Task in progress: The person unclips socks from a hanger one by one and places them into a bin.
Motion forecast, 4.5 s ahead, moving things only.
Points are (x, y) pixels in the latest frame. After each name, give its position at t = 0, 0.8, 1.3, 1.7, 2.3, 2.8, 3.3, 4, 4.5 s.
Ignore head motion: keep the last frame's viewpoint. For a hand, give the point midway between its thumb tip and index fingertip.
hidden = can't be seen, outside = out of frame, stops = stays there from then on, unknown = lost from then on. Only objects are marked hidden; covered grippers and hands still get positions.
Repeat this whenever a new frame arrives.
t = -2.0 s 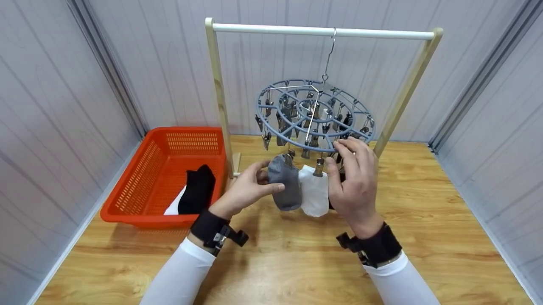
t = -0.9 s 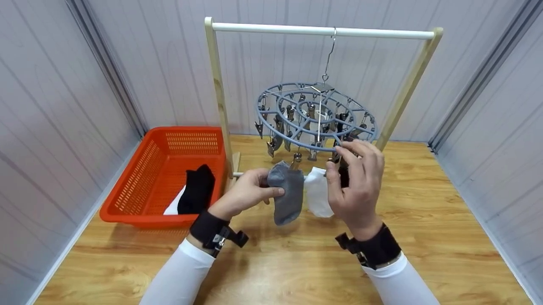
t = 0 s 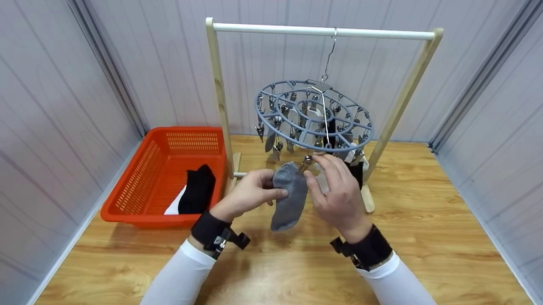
left hand: (284, 188) (287, 194) (290, 197) (291, 198) (291, 198) (291, 199) (288, 197) (287, 198) (283, 197)

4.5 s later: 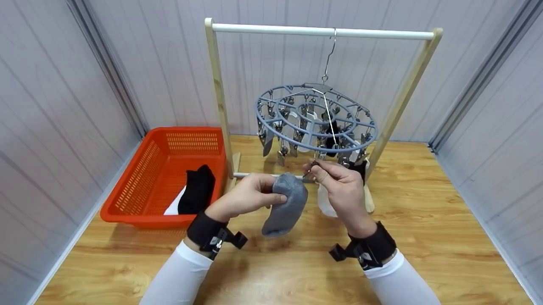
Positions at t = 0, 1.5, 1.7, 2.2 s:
gray ankle sock: (287, 205) (275, 196) (272, 193) (260, 185)
left hand: (283, 197) (270, 187) (266, 184) (254, 175)
right hand: (308, 162) (335, 153) (340, 148) (336, 146)

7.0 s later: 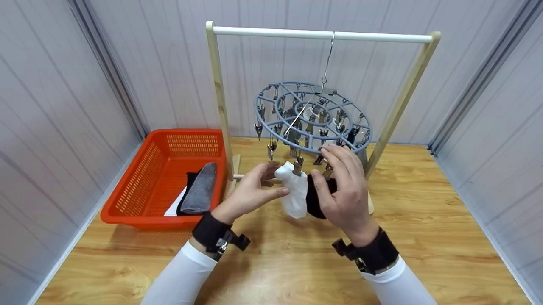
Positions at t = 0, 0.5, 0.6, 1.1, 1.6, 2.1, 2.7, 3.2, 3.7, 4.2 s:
white ankle sock: (294, 190) (295, 196) (294, 196) (286, 195) (285, 196) (286, 197) stops
left hand: (283, 175) (287, 180) (287, 183) (286, 186) (286, 188) (288, 186) (289, 189) stops
right hand: (316, 159) (316, 159) (316, 159) (317, 162) (307, 166) stops

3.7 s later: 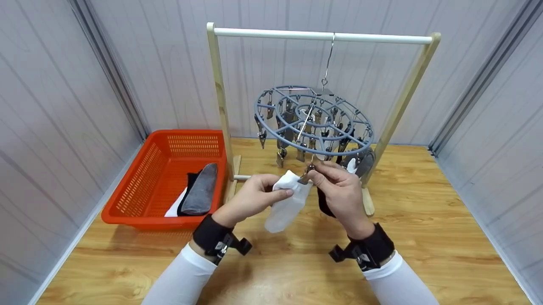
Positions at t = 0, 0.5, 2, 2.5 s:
white ankle sock: (288, 202) (286, 202) (265, 187) (240, 173)
left hand: (289, 192) (287, 192) (265, 174) (238, 159)
right hand: (307, 166) (308, 165) (332, 156) (332, 150)

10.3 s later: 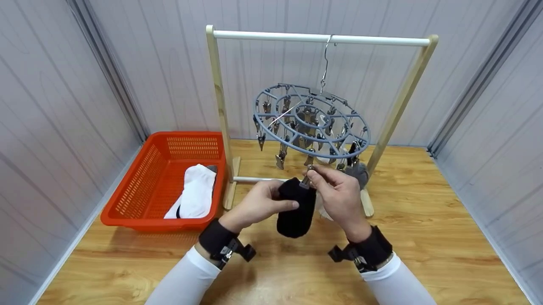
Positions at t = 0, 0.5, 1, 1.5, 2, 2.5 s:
black ankle sock: (296, 208) (295, 209) (292, 209) (290, 207) (289, 206) (284, 203)
left hand: (295, 200) (295, 200) (293, 200) (291, 199) (291, 198) (285, 194)
right hand: (305, 168) (305, 169) (308, 167) (307, 166) (316, 163) (333, 156)

